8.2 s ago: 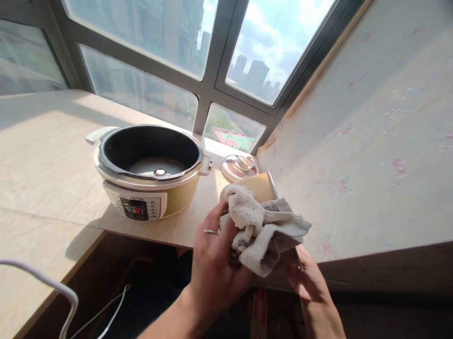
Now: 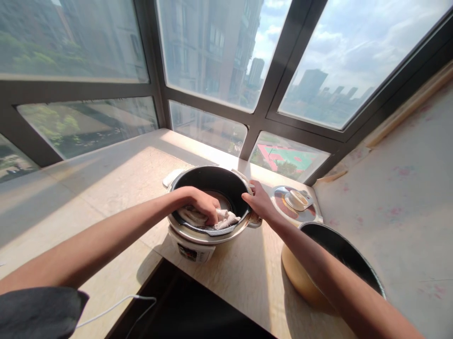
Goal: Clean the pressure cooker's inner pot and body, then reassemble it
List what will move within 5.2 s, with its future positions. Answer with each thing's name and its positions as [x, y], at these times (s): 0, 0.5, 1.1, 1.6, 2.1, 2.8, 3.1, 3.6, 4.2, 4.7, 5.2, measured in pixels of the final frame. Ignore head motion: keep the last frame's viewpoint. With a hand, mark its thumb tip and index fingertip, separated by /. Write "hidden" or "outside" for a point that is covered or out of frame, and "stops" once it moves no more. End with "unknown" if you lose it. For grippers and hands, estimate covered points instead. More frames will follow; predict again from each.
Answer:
off-white cleaning cloth: [216, 220] [201, 203] [218, 183] [216, 190] [188, 183] [215, 217] [220, 216] [218, 217] [215, 197] [201, 202] [214, 201]
left hand: [213, 225]/[211, 225] [193, 199]/[193, 200] [218, 183]/[216, 188] [218, 189]/[214, 194] [190, 211]/[192, 212] [231, 214]/[232, 215] [234, 208]/[231, 211] [229, 219]/[230, 219] [212, 196]/[219, 193] [211, 204]/[208, 201] [224, 218]/[224, 221]

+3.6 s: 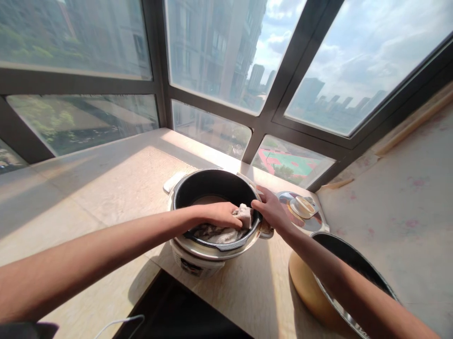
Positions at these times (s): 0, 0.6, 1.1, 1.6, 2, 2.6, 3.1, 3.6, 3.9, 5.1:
off-white cleaning cloth: [225, 226] [221, 203] [205, 208] [219, 207] [210, 228] [211, 188] [214, 203] [203, 204] [203, 217] hidden
left hand: [237, 229]/[238, 229] [218, 202]/[224, 198] [216, 210]/[212, 207] [230, 227]/[230, 230] [200, 230]/[206, 245] [206, 185]/[218, 185] [216, 211]/[209, 206] [205, 205]/[204, 206] [208, 226]/[207, 222] unknown
right hand: [253, 204]/[249, 196] [252, 203]/[247, 192] [252, 203]/[247, 192] [252, 204]/[249, 192] [252, 204]/[249, 192] [252, 203]/[249, 190] [252, 203]/[249, 192] [252, 203]/[250, 191] [253, 203]/[250, 191] [252, 194]/[251, 189]

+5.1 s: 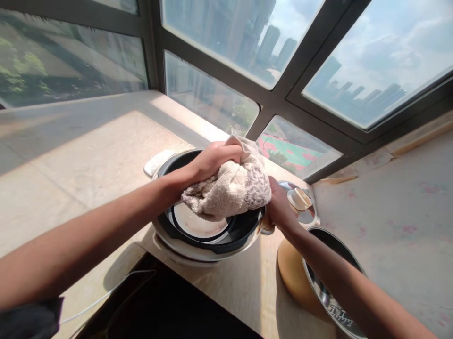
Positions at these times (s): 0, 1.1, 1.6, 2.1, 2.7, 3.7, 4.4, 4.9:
off-white cleaning cloth: hidden [144, 241] [155, 211] [166, 191] [154, 200] [165, 273] [174, 272] [172, 231]
gold and white pressure cooker body: [209, 207] [214, 204] [222, 200] [220, 200] [217, 200] [211, 203] [219, 203] [225, 203]

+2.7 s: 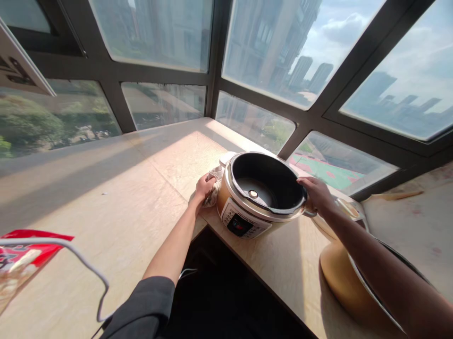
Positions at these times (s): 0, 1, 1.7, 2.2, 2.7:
off-white cleaning cloth: [212, 189] [226, 233] [241, 222] [237, 199] [259, 223]
gold and white pressure cooker body: [260, 193] [257, 193] [264, 193] [270, 193] [272, 193]
left hand: [215, 179]/[215, 181] [232, 233]/[223, 230] [251, 227]/[237, 225] [245, 194]/[234, 195] [275, 236]/[265, 227]

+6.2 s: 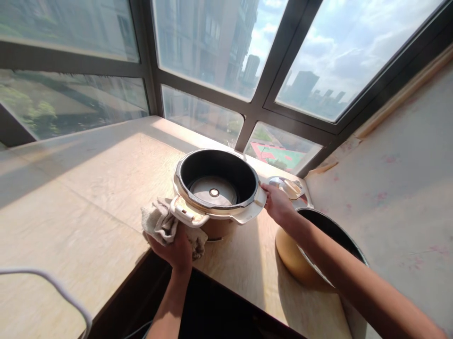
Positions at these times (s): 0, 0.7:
right hand: [260, 183]/[260, 185] [235, 156]/[231, 157]

